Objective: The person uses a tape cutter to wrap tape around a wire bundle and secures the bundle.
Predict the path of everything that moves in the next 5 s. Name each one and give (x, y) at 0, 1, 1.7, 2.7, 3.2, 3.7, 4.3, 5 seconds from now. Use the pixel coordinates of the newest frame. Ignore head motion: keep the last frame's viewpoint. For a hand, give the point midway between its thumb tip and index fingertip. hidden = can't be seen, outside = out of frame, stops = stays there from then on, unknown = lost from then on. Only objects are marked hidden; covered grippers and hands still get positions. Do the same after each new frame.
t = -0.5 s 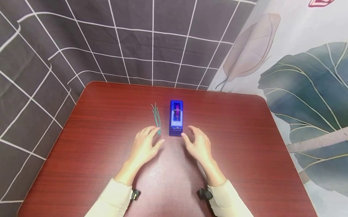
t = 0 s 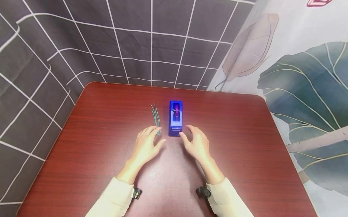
left hand: (165, 134) (169, 134) (171, 133) (174, 131) (175, 130) stops
right hand: (186, 130) (183, 129) (180, 128) (178, 127) stops

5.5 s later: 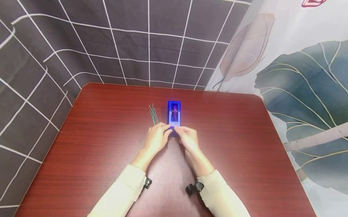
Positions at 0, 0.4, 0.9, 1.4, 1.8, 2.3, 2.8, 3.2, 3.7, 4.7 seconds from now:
clear tape strip: (175, 120) (175, 121) (175, 122) (174, 123) (174, 124) (175, 124) (175, 125) (175, 126) (175, 127) (175, 129)
right hand: (176, 129) (176, 131) (175, 133) (175, 135) (175, 136) (176, 138) (176, 140) (176, 142) (176, 143) (176, 147)

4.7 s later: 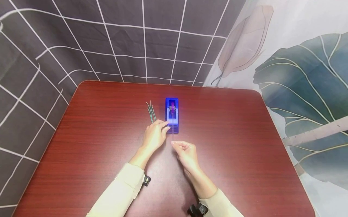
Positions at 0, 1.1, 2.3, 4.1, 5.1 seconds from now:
clear tape strip: (173, 127) (173, 129) (174, 131) (174, 134) (174, 135)
right hand: (174, 145) (173, 150) (173, 154) (174, 160) (175, 162)

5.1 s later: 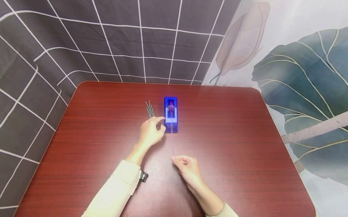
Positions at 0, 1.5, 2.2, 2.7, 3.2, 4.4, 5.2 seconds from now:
green wire bundle: (151, 114) (154, 115) (153, 116) (150, 116) (148, 116) (147, 121) (146, 126)
left hand: (166, 122) (148, 125) (149, 124) (144, 125) (141, 124) (139, 130) (135, 134)

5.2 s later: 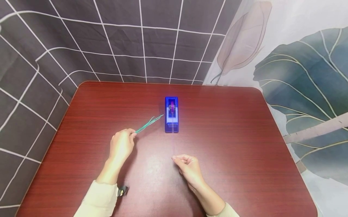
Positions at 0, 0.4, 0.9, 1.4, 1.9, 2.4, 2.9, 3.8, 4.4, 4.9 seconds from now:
green wire bundle: (147, 125) (147, 129) (149, 132) (151, 135) (154, 136) (156, 137) (159, 137) (166, 141) (170, 143) (173, 144)
left hand: (136, 134) (136, 136) (136, 138) (139, 141) (141, 141) (144, 142) (148, 142) (154, 144) (157, 146) (159, 147)

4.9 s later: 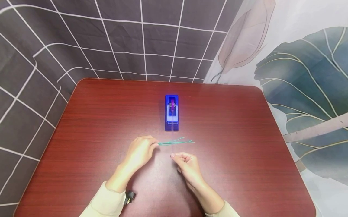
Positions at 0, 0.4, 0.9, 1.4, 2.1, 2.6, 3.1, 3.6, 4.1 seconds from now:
green wire bundle: (173, 143) (175, 144) (178, 145) (179, 146) (181, 148) stops
left hand: (159, 146) (162, 145) (163, 147) (164, 148) (167, 149) stops

